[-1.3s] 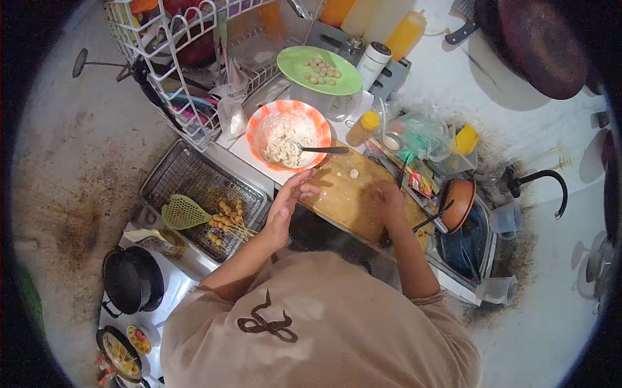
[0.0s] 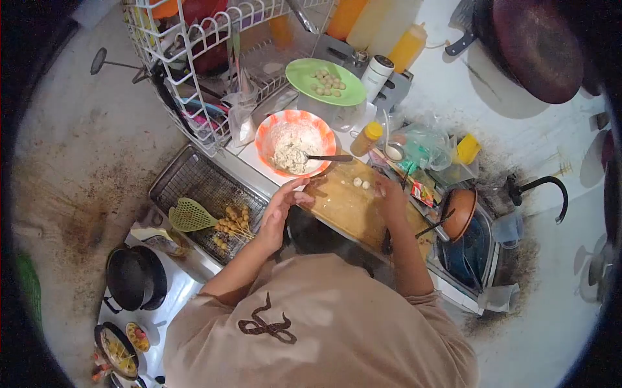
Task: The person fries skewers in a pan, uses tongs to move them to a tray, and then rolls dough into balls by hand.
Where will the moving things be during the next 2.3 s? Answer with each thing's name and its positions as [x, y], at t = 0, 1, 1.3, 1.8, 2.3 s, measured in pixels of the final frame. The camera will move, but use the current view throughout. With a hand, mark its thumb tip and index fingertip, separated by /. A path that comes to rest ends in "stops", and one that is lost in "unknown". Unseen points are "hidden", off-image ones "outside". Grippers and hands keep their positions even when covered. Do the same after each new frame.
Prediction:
clear plastic bag of flour: [241, 122] [241, 122] [240, 124] [197, 176] [293, 202]
left hand: [278, 210]/[303, 180] [230, 212]/[232, 205] [216, 222]/[218, 214] [194, 199]/[222, 175] [267, 217]/[275, 203]
right hand: [378, 190]/[378, 180] [269, 119]/[260, 115] [255, 113]/[252, 110] [227, 162]/[218, 155] [319, 210]/[310, 198]

